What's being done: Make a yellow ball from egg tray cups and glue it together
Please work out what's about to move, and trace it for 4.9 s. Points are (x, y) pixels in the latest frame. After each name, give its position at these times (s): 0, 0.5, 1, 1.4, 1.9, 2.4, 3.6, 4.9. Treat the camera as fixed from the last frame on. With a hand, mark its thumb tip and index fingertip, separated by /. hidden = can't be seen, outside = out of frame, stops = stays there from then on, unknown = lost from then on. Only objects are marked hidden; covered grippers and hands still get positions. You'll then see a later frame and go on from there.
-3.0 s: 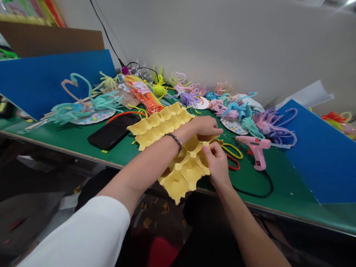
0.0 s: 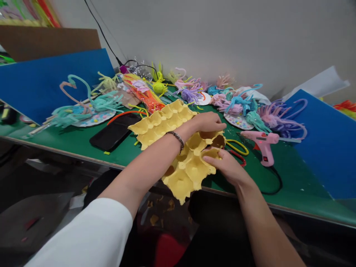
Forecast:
yellow egg tray cup: hidden (213, 163) (213, 164) (214, 164) (214, 164) (214, 165) (222, 165) (239, 155)
left hand: (224, 126)/(212, 129) (232, 134)/(218, 136) (232, 131)/(219, 130) (231, 130)/(218, 128) (230, 130)/(218, 129) (230, 131)/(217, 130) (228, 123)/(214, 123) (227, 123)/(214, 124)
right hand: (200, 158)/(201, 156) (198, 161)/(200, 161) (199, 159)/(204, 160) (199, 158)/(205, 163) (201, 158)/(206, 162) (198, 164)/(199, 164) (212, 163)/(209, 159) (233, 148)/(245, 139)

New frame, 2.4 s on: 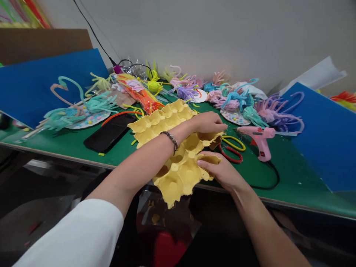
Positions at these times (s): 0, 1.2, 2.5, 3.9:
yellow egg tray cup: (210, 162) (217, 162) (234, 150) (233, 150)
left hand: (226, 127)/(213, 126) (223, 119)/(209, 120) stops
right hand: (194, 161)/(195, 162) (207, 159)/(205, 157) (229, 144)/(241, 135) (192, 155)/(192, 156)

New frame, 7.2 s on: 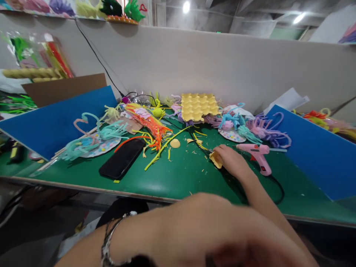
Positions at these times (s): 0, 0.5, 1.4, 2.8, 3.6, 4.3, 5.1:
yellow egg tray cup: (216, 159) (196, 176) (186, 151) stops
yellow egg tray cup: (237, 168) (237, 168) (232, 166) (201, 154) stops
left hand: (204, 192)/(208, 176) (200, 166)/(204, 165) (184, 148)/(184, 150) (187, 151)/(185, 153) stops
right hand: (220, 156)/(212, 156) (197, 163)/(187, 155) (238, 165)/(231, 161) (226, 172)/(221, 171) (225, 166)/(225, 171) (234, 159)/(236, 163) (228, 159)/(232, 163)

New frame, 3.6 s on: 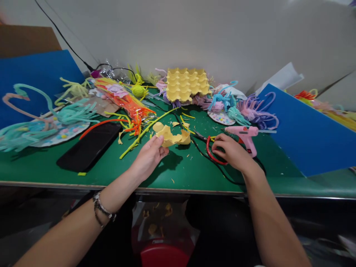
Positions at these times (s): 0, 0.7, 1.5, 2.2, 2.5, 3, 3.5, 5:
yellow egg tray cup: (166, 136) (165, 137) (165, 138) (166, 139) (164, 141) (154, 147) stops
red and yellow handled scissors: (210, 142) (211, 143) (209, 142) (211, 142) (213, 143) (220, 124) (180, 143) (164, 133)
left hand: (167, 134)/(168, 136) (166, 134)/(168, 138) (167, 136)/(169, 138) (172, 144)/(165, 135) (169, 150)/(165, 133) (170, 147)/(170, 134) (181, 154)/(185, 144) (162, 135)/(166, 144)
right hand: (212, 150)/(212, 155) (222, 142)/(224, 146) (216, 142)/(220, 146) (213, 156)/(208, 150) (220, 156)/(219, 159) (230, 135)/(225, 139) (203, 146)/(205, 159) (186, 172)/(187, 180)

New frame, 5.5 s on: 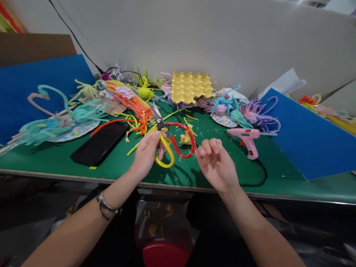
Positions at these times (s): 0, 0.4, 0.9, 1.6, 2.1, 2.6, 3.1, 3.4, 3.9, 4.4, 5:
red and yellow handled scissors: (165, 130) (159, 126) (157, 125) (153, 125) (156, 126) (158, 128) (167, 135) (163, 131) (158, 127) (162, 129) (173, 138)
left hand: (164, 131)/(166, 139) (158, 127)/(161, 136) (155, 126)/(161, 135) (147, 123)/(153, 130) (152, 124)/(159, 134) (157, 126)/(161, 137) (168, 135)/(170, 143) (161, 129)/(165, 140) (154, 125)/(158, 134) (162, 130)/(164, 139) (172, 141)/(175, 148)
right hand: (217, 137)/(219, 156) (176, 165)/(176, 156) (204, 143)/(199, 153) (187, 225)/(162, 211) (179, 217)/(170, 203) (187, 176)/(195, 185) (167, 172)/(171, 177) (177, 179)/(183, 190) (179, 237)/(162, 223) (199, 160)/(192, 153) (185, 163)/(183, 150)

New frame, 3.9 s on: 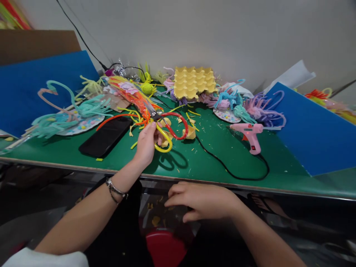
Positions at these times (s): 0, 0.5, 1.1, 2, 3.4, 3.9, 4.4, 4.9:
yellow egg tray cup: (162, 138) (162, 138) (162, 138) (165, 137) (182, 131) (184, 132) (184, 125) (186, 129)
red and yellow handled scissors: (161, 120) (164, 122) (175, 131) (214, 137) (198, 147) (198, 147) (200, 142) (200, 143)
left hand: (156, 118)/(160, 128) (164, 123)/(166, 133) (174, 134)/(177, 141) (167, 131)/(169, 123) (173, 131)/(184, 124) (173, 133)/(183, 127) (183, 128)/(186, 119) (182, 131)/(186, 134)
right hand: (180, 224)/(165, 211) (200, 152)/(193, 145) (186, 155)/(185, 143) (203, 143)/(207, 137) (193, 152)/(198, 148) (193, 151)/(198, 151) (193, 145)/(199, 155) (194, 149)/(197, 152)

